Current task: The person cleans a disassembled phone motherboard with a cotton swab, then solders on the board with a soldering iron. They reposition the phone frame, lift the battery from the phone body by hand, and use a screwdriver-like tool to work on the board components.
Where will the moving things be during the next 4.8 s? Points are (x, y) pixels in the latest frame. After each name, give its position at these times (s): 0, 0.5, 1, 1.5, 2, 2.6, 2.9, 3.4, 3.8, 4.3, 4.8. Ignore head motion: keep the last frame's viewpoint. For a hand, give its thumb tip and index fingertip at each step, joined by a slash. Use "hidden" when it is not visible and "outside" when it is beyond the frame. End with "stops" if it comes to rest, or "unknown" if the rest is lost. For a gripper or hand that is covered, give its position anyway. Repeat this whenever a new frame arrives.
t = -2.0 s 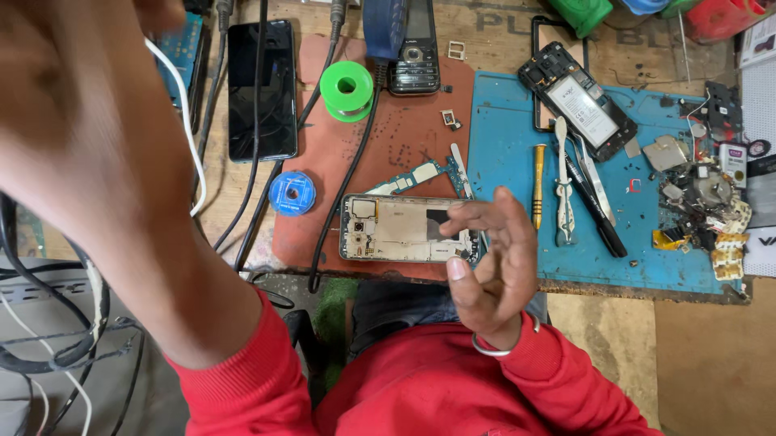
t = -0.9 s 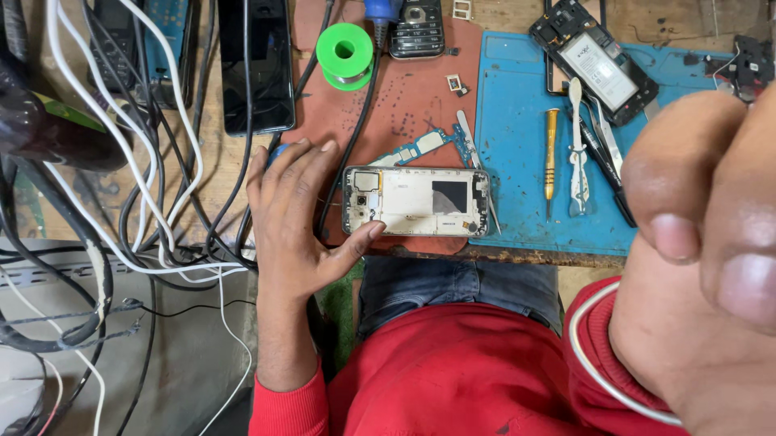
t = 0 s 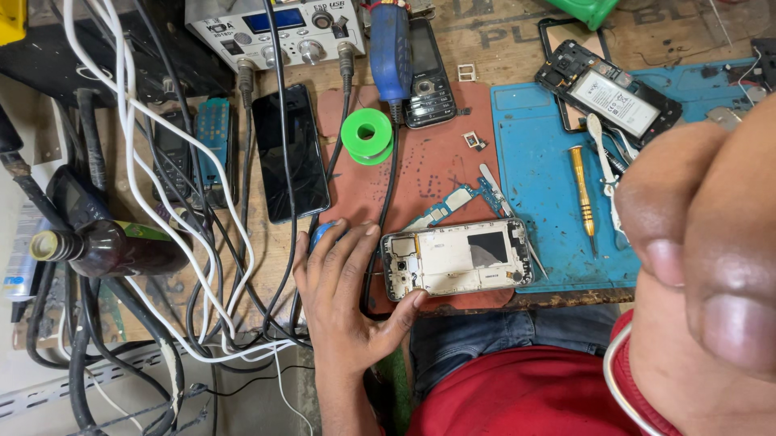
white phone frame: (456, 259) (456, 259) (454, 259) (440, 266) (439, 266) (445, 281) (447, 279) (455, 272) (451, 261) (444, 238) (440, 233)
blue phone motherboard: (444, 208) (444, 208) (444, 208) (444, 208) (444, 208) (437, 215) (445, 216) (459, 216) (471, 202) (508, 149) (502, 182)
left hand: (424, 291)/(373, 230) (422, 288)/(378, 229) (441, 306)/(396, 227) (433, 314)/(372, 240) (433, 315)/(375, 246) (434, 327)/(384, 251) (437, 327)/(390, 245) (440, 319)/(400, 246) (439, 311)/(397, 244) (430, 280)/(380, 221) (431, 280)/(385, 212)
right hand: (648, 289)/(661, 212) (653, 297)/(657, 230) (656, 268)/(662, 216) (540, 267)/(545, 241) (534, 235)/(536, 204) (478, 218)/(455, 191) (485, 215)/(463, 191) (489, 215)/(480, 191) (521, 202)/(518, 177) (569, 174)/(571, 149) (572, 207)/(571, 180)

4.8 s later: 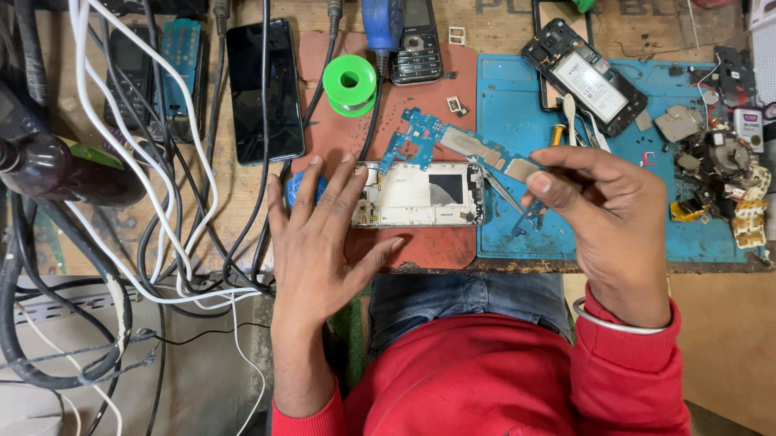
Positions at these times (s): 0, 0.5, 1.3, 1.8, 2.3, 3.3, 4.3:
white phone frame: (412, 195) (415, 190) (484, 84) stops
blue phone motherboard: (478, 149) (559, 116) (520, 142) (431, 208) (397, 209) (387, 203) (364, 204)
black phone body with battery: (584, 78) (584, 78) (584, 78) (584, 78) (593, 74) (589, 71) (451, 226)
left hand: (398, 241)/(360, 169) (400, 234)/(378, 144) (433, 127)/(428, 83) (346, 208)/(371, 211) (322, 225)/(342, 223) (312, 223)/(332, 219) (281, 226)/(308, 223)
right hand: (537, 183)/(539, 158) (612, 161)/(616, 145) (573, 187)/(574, 164) (497, 221)/(493, 195) (575, 101)/(626, 31) (573, 97)/outside (464, 251)/(469, 149)

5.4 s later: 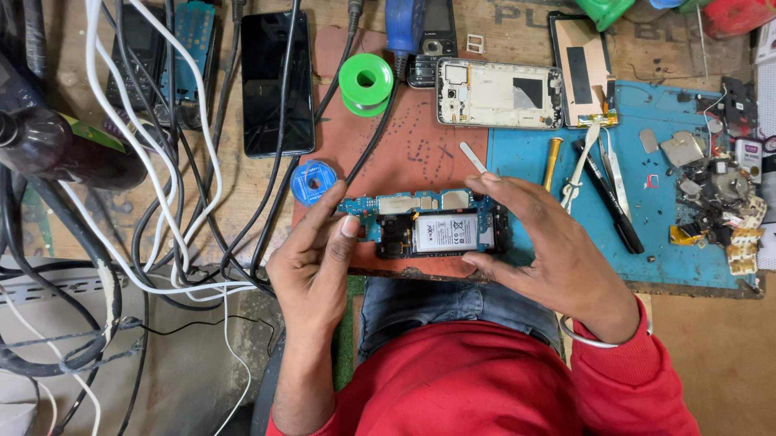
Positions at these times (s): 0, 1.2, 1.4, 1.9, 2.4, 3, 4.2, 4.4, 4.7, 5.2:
blue phone motherboard: (415, 202) (437, 193) (439, 197) (442, 202) (443, 206) (442, 207) (441, 208) (441, 208) (442, 209) (444, 213)
left hand: (354, 228)/(338, 190) (364, 237)/(360, 192) (361, 236)/(359, 195) (365, 237)/(365, 198) (366, 242)/(367, 202) (366, 239)/(366, 203) (391, 249)/(388, 210) (397, 248)/(395, 207) (417, 252)/(403, 193) (425, 254)/(414, 198)
right hand: (468, 260)/(485, 180) (493, 254)/(511, 156) (497, 257)/(513, 158) (498, 264)/(514, 163) (502, 267)/(512, 167) (498, 272)/(519, 164) (496, 268)/(527, 172) (489, 264)/(517, 175) (472, 264)/(489, 180) (491, 239)/(500, 172)

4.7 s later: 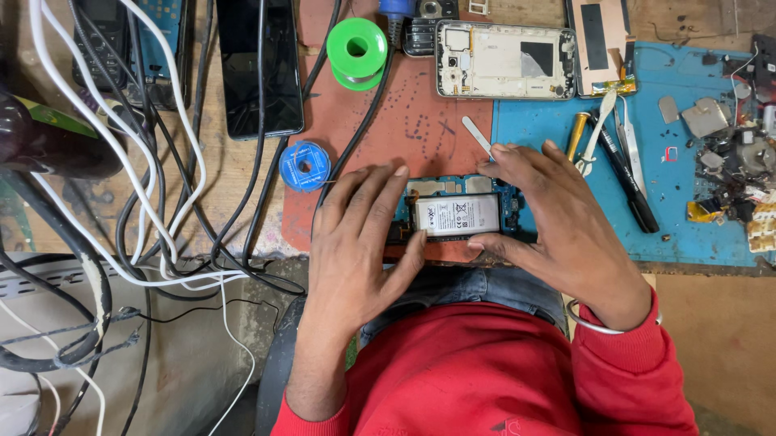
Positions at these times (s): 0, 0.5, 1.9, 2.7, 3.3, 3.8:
blue phone motherboard: (443, 187) (445, 191) (441, 187) (456, 182) (451, 233) (460, 261)
black phone body with battery: (445, 210) (446, 209) (445, 210) (452, 204) (424, 239) (434, 258)
left hand: (416, 233)/(400, 171) (425, 235)/(412, 176) (379, 229)/(394, 170) (359, 205)/(320, 144) (403, 222)/(418, 207) (429, 229)/(439, 225)
right hand: (475, 244)/(492, 154) (495, 218)/(504, 146) (469, 214)/(480, 147) (444, 240)/(512, 128) (456, 217)/(475, 138) (452, 211)/(444, 193)

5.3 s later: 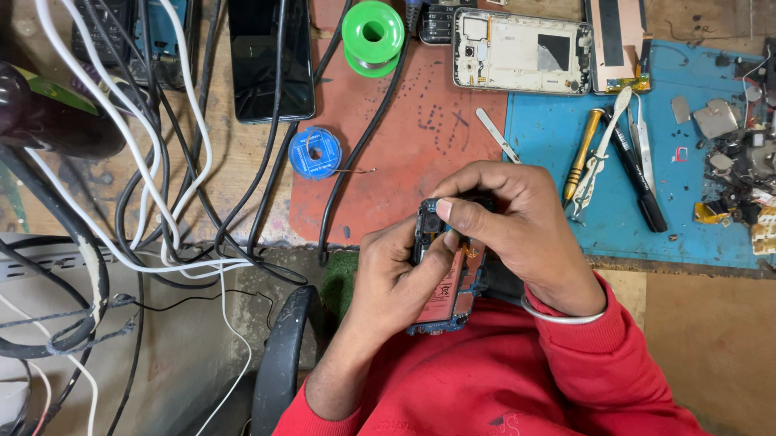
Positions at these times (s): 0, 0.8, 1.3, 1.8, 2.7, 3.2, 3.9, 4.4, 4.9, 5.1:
blue phone motherboard: (470, 266) (438, 199) (457, 192) (434, 184) (434, 184) (434, 184) (434, 178) stops
black phone body with battery: (447, 265) (422, 222) (453, 217) (434, 208) (434, 208) (434, 208) (435, 203) (436, 200) stops
straight silver tweezers: (515, 160) (515, 160) (515, 160) (515, 160) (646, 116) (670, 81) (645, 99) stops
gold precision screwdriver: (580, 162) (580, 162) (580, 162) (580, 162) (580, 162) (580, 162) (580, 162) (588, 152) (646, 137) (641, 141)
left hand: (448, 237)/(447, 243) (394, 213)/(393, 198) (387, 225)/(345, 174) (432, 241)/(402, 167) (432, 239)/(403, 170) (431, 239)/(402, 173) (434, 236)/(398, 173) (421, 238)/(381, 157) (420, 235)/(380, 160) (420, 234)/(382, 164)
right hand: (447, 209)/(440, 202) (450, 284)/(481, 212) (486, 266)/(512, 199) (576, 183)/(589, 165) (650, 129)/(682, 94) (680, 84)/(709, 44) (567, 168)/(599, 166) (586, 154)/(594, 155) (607, 165)/(705, 134) (589, 179)/(703, 152)

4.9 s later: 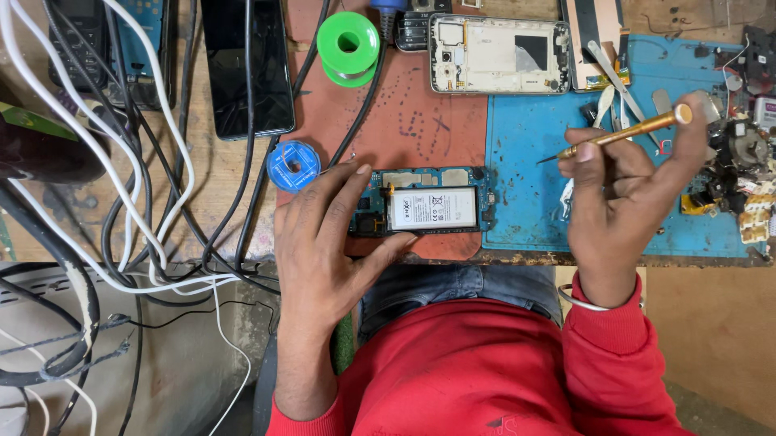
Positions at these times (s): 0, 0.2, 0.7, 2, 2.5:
gold precision screwdriver: (621, 134) (616, 140) (607, 151) (567, 177) (569, 180)
left hand: (409, 240)/(362, 168) (408, 239)/(365, 172) (409, 240)/(370, 180) stops
right hand: (591, 160)/(686, 125) (576, 174)/(683, 144) (558, 174)/(682, 147) (520, 194)/(631, 163) (522, 195)/(627, 168)

